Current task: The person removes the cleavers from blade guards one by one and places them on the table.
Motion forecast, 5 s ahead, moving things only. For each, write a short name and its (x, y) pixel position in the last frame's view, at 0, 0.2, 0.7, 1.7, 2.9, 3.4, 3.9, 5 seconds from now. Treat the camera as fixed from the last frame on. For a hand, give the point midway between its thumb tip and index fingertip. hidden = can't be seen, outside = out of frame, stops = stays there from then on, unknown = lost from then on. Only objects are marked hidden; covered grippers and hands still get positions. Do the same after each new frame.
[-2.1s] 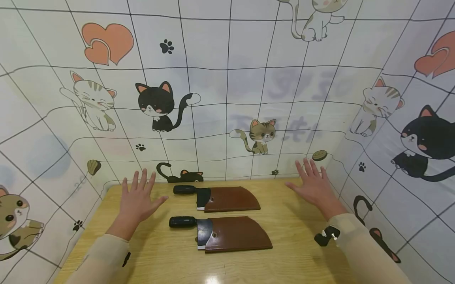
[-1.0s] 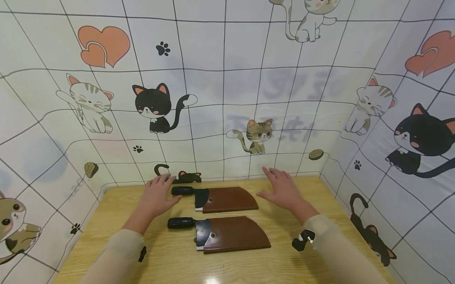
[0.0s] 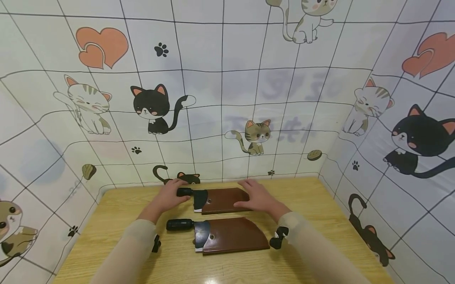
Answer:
right hand: (239, 193) (235, 195) (228, 200) (224, 200) (226, 195) (230, 195) (232, 196) (235, 196)

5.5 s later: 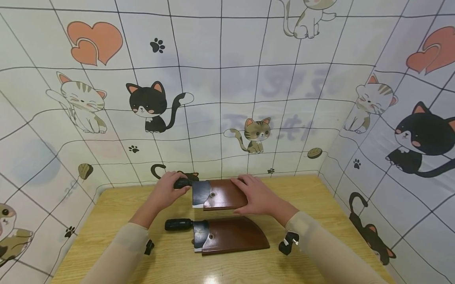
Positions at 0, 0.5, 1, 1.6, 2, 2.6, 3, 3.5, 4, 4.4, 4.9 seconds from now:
brown leather blade guard: (232, 194) (236, 193) (237, 193) (238, 193) (238, 194) (242, 194) (242, 193) (243, 192) stops
left hand: (190, 185) (184, 185) (184, 185) (185, 185) (183, 185) stops
right hand: (236, 195) (238, 194) (239, 194) (240, 195) (240, 194) (243, 194) (244, 194) (244, 194) (247, 192) stops

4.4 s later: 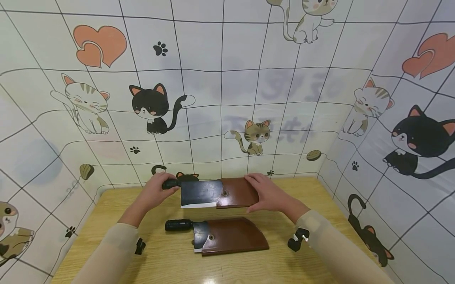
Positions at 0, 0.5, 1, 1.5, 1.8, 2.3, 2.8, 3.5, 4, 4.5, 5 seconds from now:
black-handled cleaver: (193, 192) (193, 193) (191, 193) (189, 193) (188, 194) (182, 194) (179, 197) (181, 200) stops
brown leather blade guard: (245, 192) (246, 193) (248, 192) (250, 191) (251, 191) (256, 190) (257, 193) stops
left hand: (180, 185) (180, 186) (178, 186) (175, 187) (174, 187) (168, 188) (166, 191) (169, 194) (172, 196) (171, 193) (172, 192)
right hand: (249, 194) (249, 195) (251, 194) (253, 194) (254, 193) (260, 192) (262, 194) stops

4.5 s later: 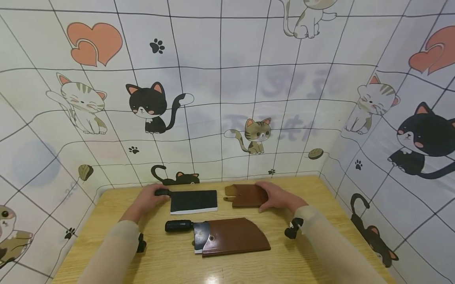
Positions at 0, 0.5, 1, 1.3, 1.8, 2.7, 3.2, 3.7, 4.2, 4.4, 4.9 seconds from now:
left hand: (171, 193) (172, 192) (170, 189) (171, 191) (186, 215) (191, 227) (193, 227) (192, 227) (193, 221) stops
right hand: (260, 196) (260, 196) (261, 194) (260, 196) (251, 214) (235, 239) (232, 237) (231, 236) (233, 231) stops

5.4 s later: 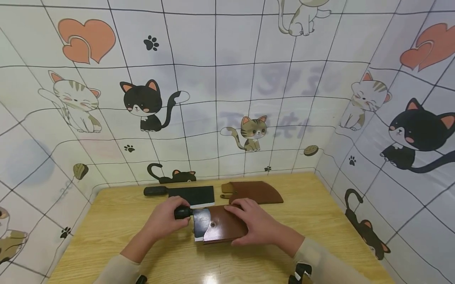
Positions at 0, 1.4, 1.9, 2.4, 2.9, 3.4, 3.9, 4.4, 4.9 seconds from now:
black-handled cleaver: (202, 220) (195, 216) (194, 216) (194, 218) (193, 217) stops
brown leather blade guard: (236, 222) (241, 217) (242, 216) (243, 217) (245, 216) (246, 216) (249, 215) stops
left hand: (192, 215) (180, 208) (180, 208) (179, 209) (179, 209) (178, 209) (177, 208) stops
right hand: (230, 226) (235, 220) (238, 220) (239, 220) (240, 219) (242, 218) (245, 217) stops

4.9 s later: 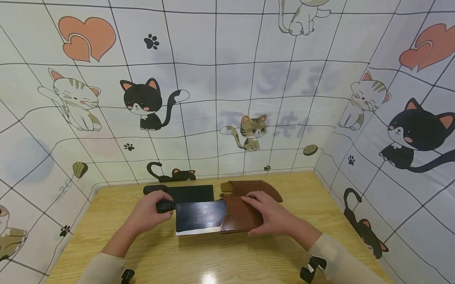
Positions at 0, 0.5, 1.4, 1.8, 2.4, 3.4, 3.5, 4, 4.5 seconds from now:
black-handled cleaver: (189, 216) (188, 216) (185, 218) (183, 219) (180, 220) (177, 230) stops
brown leather blade guard: (251, 215) (252, 214) (252, 215) (255, 214) (258, 215) (261, 224) stops
left hand: (174, 208) (173, 208) (169, 211) (167, 210) (164, 213) (161, 223) stops
right hand: (248, 217) (249, 216) (250, 216) (252, 216) (256, 217) (259, 226) stops

